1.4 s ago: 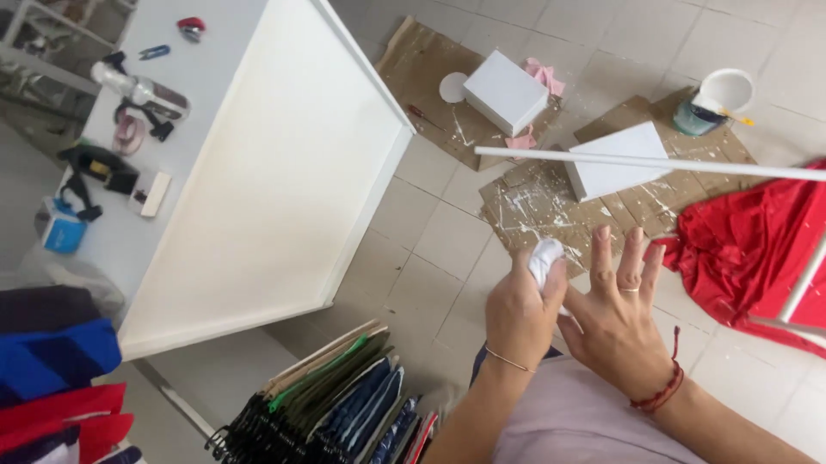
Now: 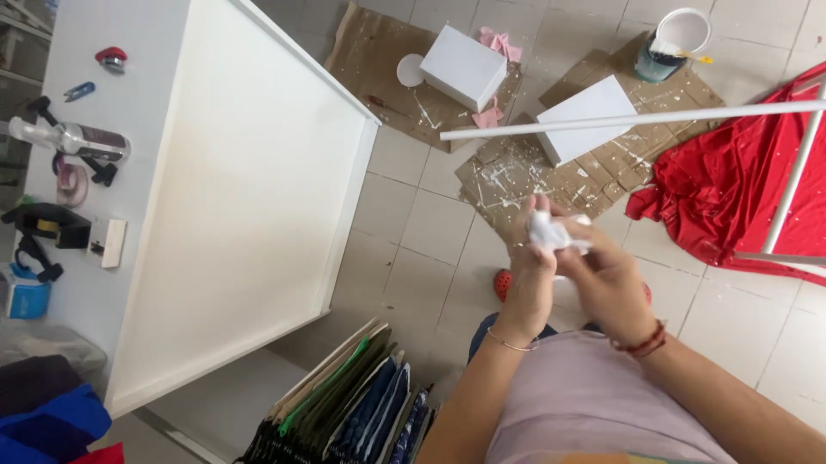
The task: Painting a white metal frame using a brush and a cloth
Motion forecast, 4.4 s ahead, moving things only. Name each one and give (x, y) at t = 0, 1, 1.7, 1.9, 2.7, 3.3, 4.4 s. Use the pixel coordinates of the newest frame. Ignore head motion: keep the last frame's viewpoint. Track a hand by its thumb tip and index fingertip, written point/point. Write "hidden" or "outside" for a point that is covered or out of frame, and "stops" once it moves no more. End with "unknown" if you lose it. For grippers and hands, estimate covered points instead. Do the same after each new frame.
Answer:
white cloth: (552, 233) (631, 225) (557, 248) (555, 236) (520, 222) (550, 271) (585, 264)
left hand: (519, 244)/(542, 199) (621, 329)/(597, 232) (578, 242)/(547, 243) (555, 222)/(535, 223) (563, 242)/(543, 247) (563, 237)/(551, 237) (526, 275)/(509, 238)
right hand: (565, 254)/(569, 221) (584, 210)/(575, 209) (578, 248)/(556, 213) (598, 248)/(551, 224) (588, 261)/(544, 236) (563, 296)/(556, 300) (580, 264)/(596, 234)

